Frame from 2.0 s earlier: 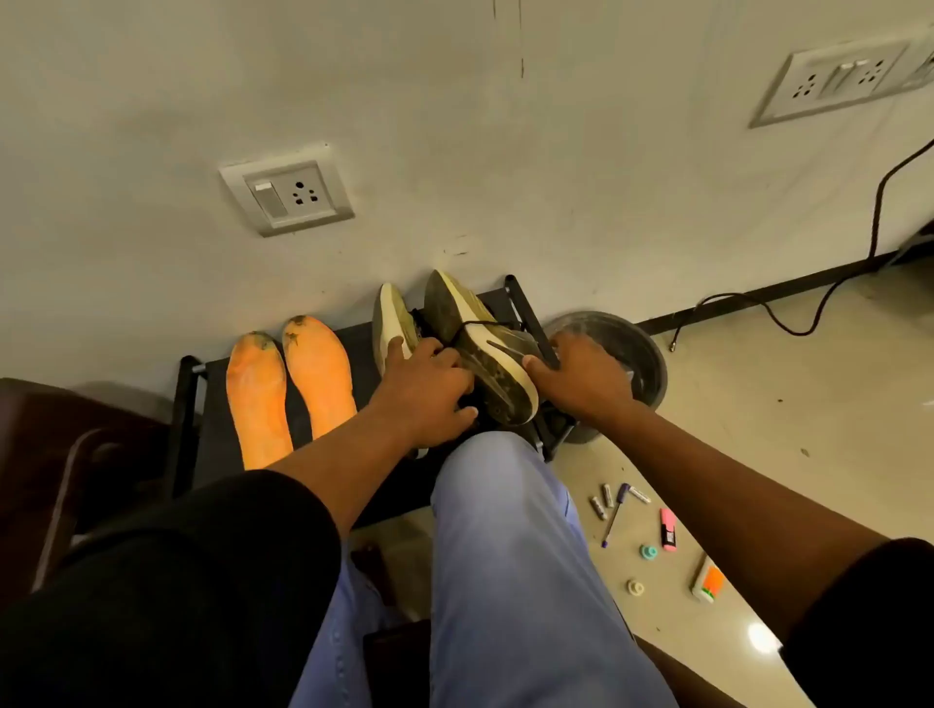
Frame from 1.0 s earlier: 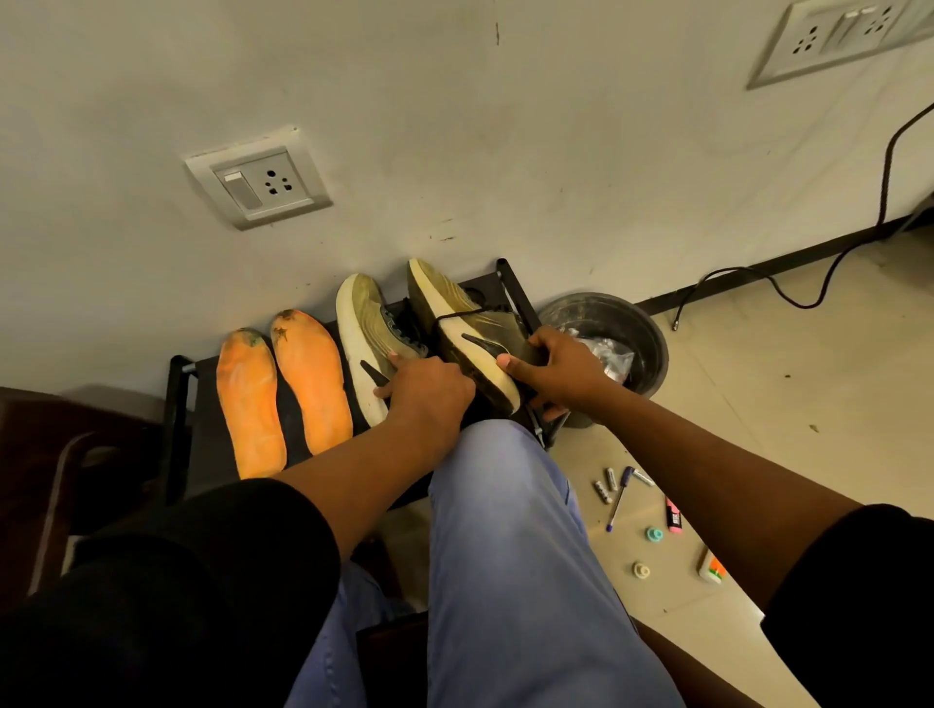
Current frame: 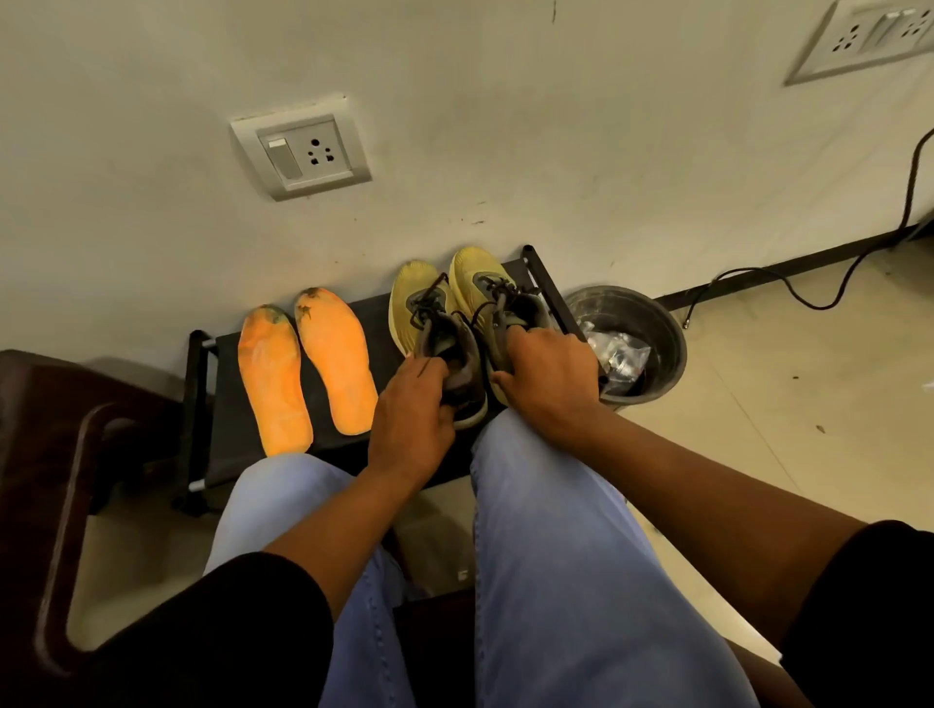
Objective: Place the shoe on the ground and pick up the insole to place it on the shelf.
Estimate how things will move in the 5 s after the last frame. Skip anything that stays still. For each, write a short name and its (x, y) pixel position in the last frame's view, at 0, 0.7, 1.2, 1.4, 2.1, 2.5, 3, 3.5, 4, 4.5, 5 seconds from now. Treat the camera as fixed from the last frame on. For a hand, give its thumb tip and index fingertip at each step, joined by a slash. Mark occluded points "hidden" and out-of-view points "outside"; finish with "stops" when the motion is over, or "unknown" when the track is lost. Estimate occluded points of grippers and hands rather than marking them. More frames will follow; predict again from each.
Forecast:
olive green sneaker: (436, 339) (436, 336) (445, 303) (487, 290) (808, 381) (870, 530) (820, 621) (750, 639) (739, 633) (743, 641) (743, 641)
olive green sneaker: (499, 318) (496, 316) (528, 286) (591, 280) outside outside (908, 689) (824, 702) (810, 695) (809, 680) (809, 680)
left hand: (440, 412)/(446, 390) (481, 392)/(460, 397) (490, 368)/(468, 360) (525, 366)/(505, 349) (800, 466)/(788, 440) (846, 590)/(835, 563) (788, 662)/(788, 646) (715, 681)/(725, 676) (682, 663)/(691, 667) (752, 595)/(745, 578) (699, 416)/(693, 405)
right hand: (494, 366)/(516, 357) (507, 371)/(509, 371) (520, 340)/(522, 337) (558, 332)/(563, 323) (872, 469)/(873, 452) (898, 605)/(912, 586) (825, 686)/(821, 684) outside/(750, 707) outside (763, 619)/(770, 629) (777, 425)/(775, 426)

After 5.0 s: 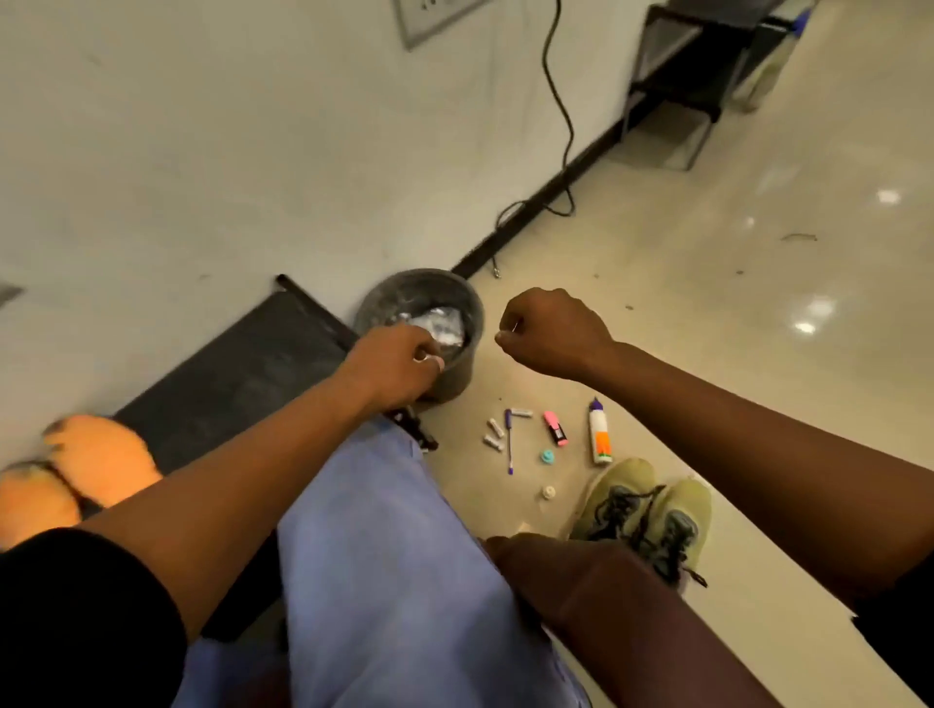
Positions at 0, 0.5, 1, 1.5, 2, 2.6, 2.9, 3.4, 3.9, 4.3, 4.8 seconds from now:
orange insole: (29, 508) (29, 508) (29, 508) (50, 539) (58, 539) (96, 502) (137, 472) (138, 475) (131, 475) (83, 507) (83, 507)
orange insole: (108, 461) (108, 461) (108, 461) (106, 486) (117, 484) (166, 441) (201, 422) (195, 426) (191, 427) (156, 445) (156, 445)
left hand: (438, 358)/(439, 349) (132, 435)/(127, 421) (51, 524)/(5, 528) (70, 514)/outside (73, 512)/outside (112, 466)/(24, 471) (156, 444)/(82, 434) (149, 455)/(100, 440) (135, 481)/(110, 454) outside outside
right hand: (497, 333)/(502, 334) (188, 406)/(198, 391) (96, 491)/(119, 474) (115, 469)/(127, 435) (113, 457)/(124, 435) (167, 406)/(165, 396) (205, 384)/(202, 381) (181, 408)/(169, 376) (184, 437)/(160, 402) outside outside

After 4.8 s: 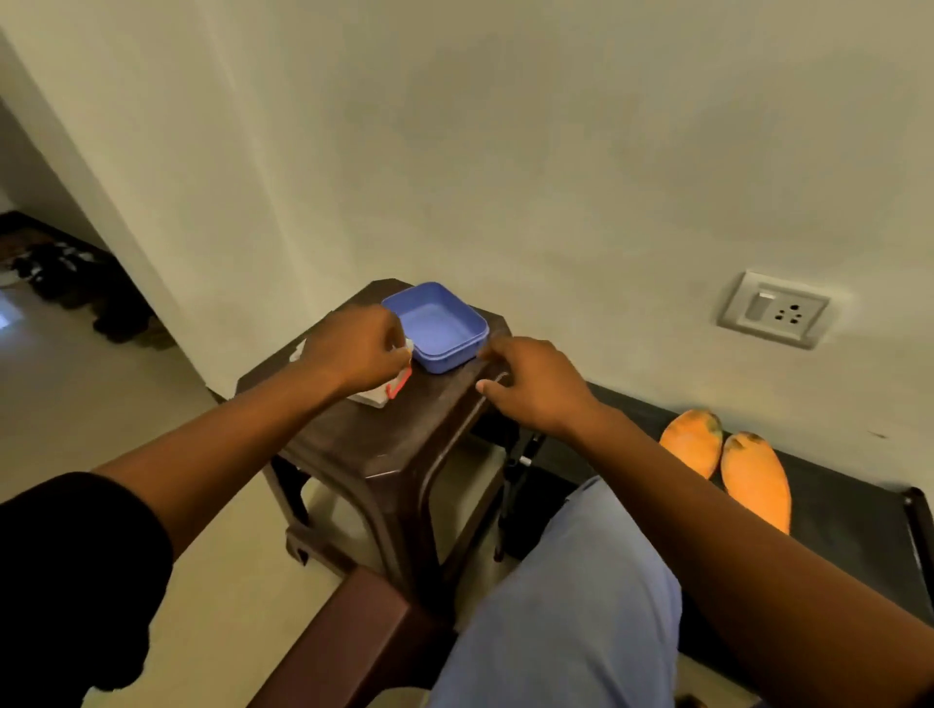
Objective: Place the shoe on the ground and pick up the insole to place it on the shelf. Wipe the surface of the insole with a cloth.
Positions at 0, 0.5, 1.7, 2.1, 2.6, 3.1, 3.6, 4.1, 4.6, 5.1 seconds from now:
orange insole: (689, 450) (689, 450) (689, 450) (689, 450) (689, 450) (689, 450) (680, 476) (677, 480) (694, 463) (684, 457)
small pale yellow cloth: (365, 369) (365, 369) (467, 321) (632, 367) (764, 437) (734, 424) (740, 436) (730, 426) (746, 415) (731, 409)
left hand: (404, 352)/(394, 360) (346, 368)/(342, 344) (443, 319)/(447, 313) (617, 344)/(637, 336) (748, 434)/(744, 422) (713, 428)/(706, 408) (684, 438)/(668, 430) (694, 442)/(668, 420) (702, 414)/(701, 423) (705, 394)/(713, 406)
right hand: (476, 381)/(480, 357) (384, 369)/(402, 344) (481, 321)/(493, 320) (644, 363)/(647, 360) (773, 433)/(782, 430) (729, 435)/(745, 426) (744, 450)/(747, 426) (735, 429)/(730, 420) (749, 413)/(752, 408) (722, 403)/(723, 401)

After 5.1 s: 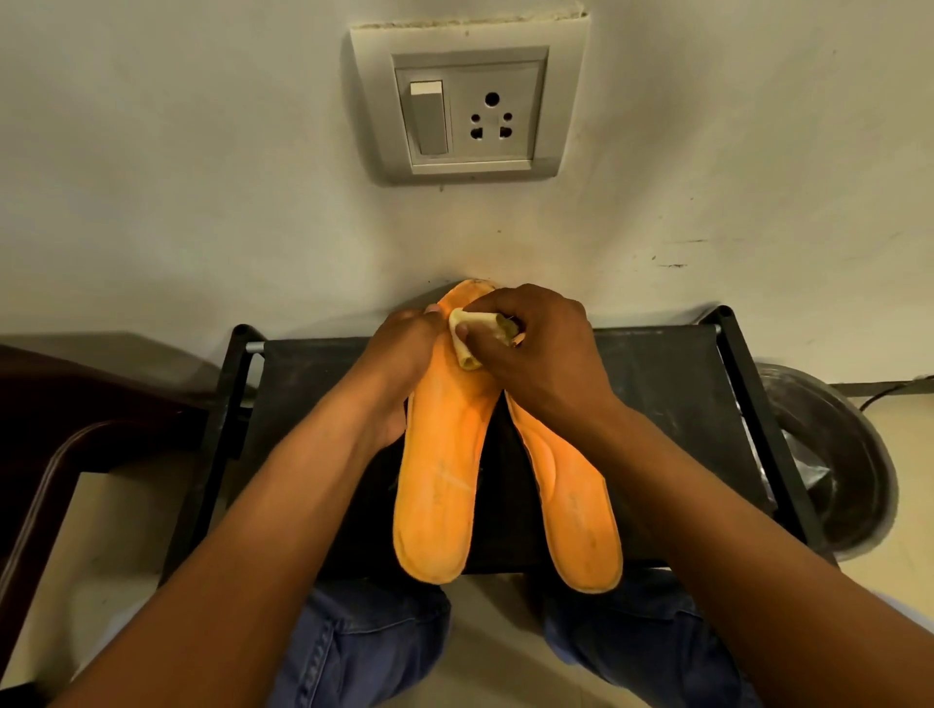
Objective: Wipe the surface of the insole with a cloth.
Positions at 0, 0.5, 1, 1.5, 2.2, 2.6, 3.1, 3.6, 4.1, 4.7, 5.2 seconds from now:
orange insole: (444, 431) (451, 429) (479, 428) (459, 430) (479, 437) (473, 436) (469, 439) (448, 434) (450, 437) stops
small pale yellow cloth: (476, 334) (469, 348) (512, 330) (490, 345) (537, 312) (518, 318) (509, 324) (470, 357) (466, 364) (481, 349) (461, 364)
left hand: (440, 309)/(464, 317) (447, 322)/(469, 329) (459, 322)/(492, 330) (454, 326)/(483, 347) (482, 327)/(516, 324) (472, 328)/(512, 321) (463, 335)/(502, 324) (440, 342)/(468, 340) (438, 342)/(463, 343) (449, 338)/(482, 335) (442, 342)/(467, 342)
right hand: (463, 323)/(469, 310) (459, 337)/(453, 325) (505, 316)/(503, 311) (481, 333)/(479, 333) (533, 295)/(529, 290) (511, 304)/(507, 296) (500, 311)/(499, 308) (451, 348)/(453, 351) (447, 355)/(448, 359) (465, 334)/(474, 338) (438, 356)/(441, 355)

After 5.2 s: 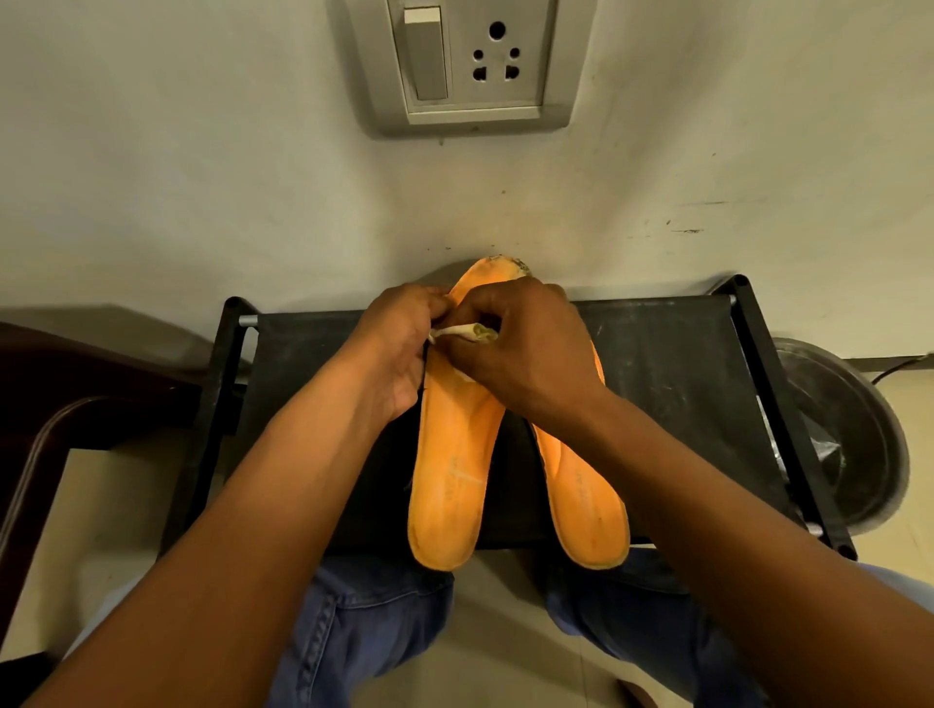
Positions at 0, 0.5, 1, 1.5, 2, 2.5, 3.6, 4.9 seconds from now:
orange insole: (460, 413) (453, 409) (452, 402) (456, 394) (461, 391) (447, 391) (439, 394) (478, 408)
small pale yellow cloth: (463, 337) (453, 340) (456, 340) (475, 330) (501, 327) (508, 322) (481, 354) (508, 308)
left hand: (443, 314)/(469, 315) (431, 308)/(462, 303) (428, 303)/(459, 299) (424, 300)/(455, 294) (423, 302)/(449, 284) (423, 301)/(440, 291) (414, 298)/(442, 284) (450, 304)/(478, 299)
right hand: (439, 329)/(442, 327) (434, 330)/(435, 330) (437, 330)/(443, 335) (461, 324)/(464, 328) (488, 316)/(495, 311) (496, 313)/(501, 312) (461, 346)/(471, 342) (500, 291)/(513, 295)

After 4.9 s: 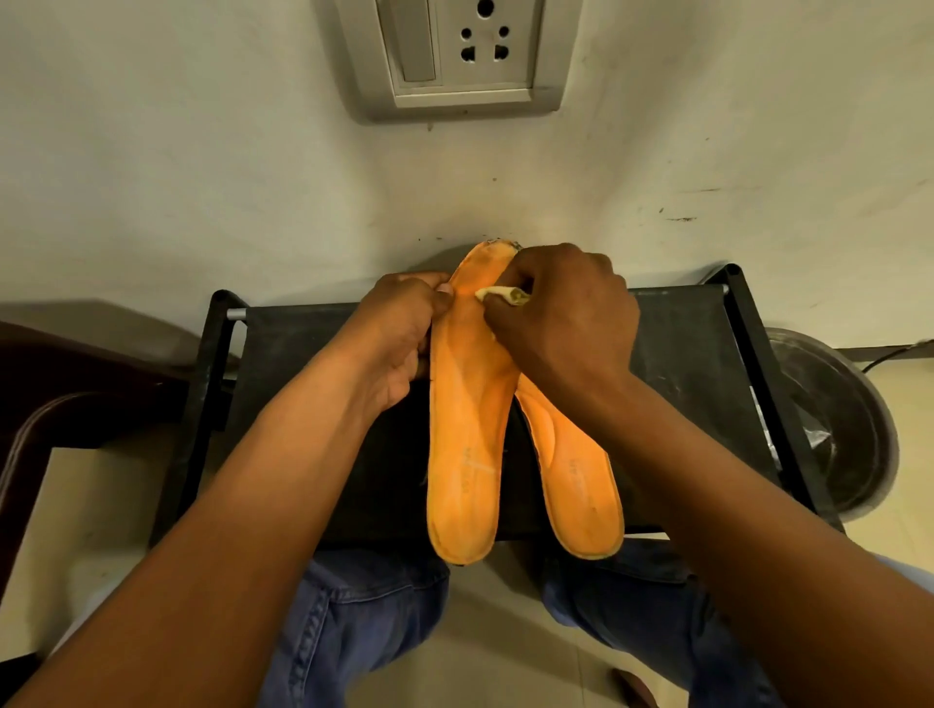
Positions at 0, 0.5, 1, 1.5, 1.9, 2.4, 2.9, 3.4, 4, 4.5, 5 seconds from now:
orange insole: (471, 400) (471, 400) (457, 402) (437, 395) (442, 390) (441, 383) (462, 385) (466, 377) (449, 377) (440, 398) (436, 400)
small pale yellow cloth: (501, 298) (492, 303) (482, 301) (478, 309) (473, 332) (448, 343) (446, 333) (468, 320) (492, 300) (485, 338) (487, 359)
left hand: (443, 295)/(471, 290) (453, 300)/(485, 296) (442, 300)/(473, 299) (413, 288)/(436, 282) (408, 284)/(423, 285) (366, 255)/(450, 290) (416, 249)/(477, 287) (427, 248)/(493, 280) (438, 275)/(452, 274) (431, 344)/(397, 312) (484, 395)/(410, 302)
right hand: (493, 281)/(506, 285) (485, 287)/(499, 291) (465, 288)/(473, 297) (461, 300)/(468, 304) (450, 314)/(464, 316) (415, 333)/(425, 332) (427, 322)/(425, 319) (453, 299)/(454, 298) (478, 282)/(482, 282) (466, 327)/(470, 327) (478, 362)/(475, 353)

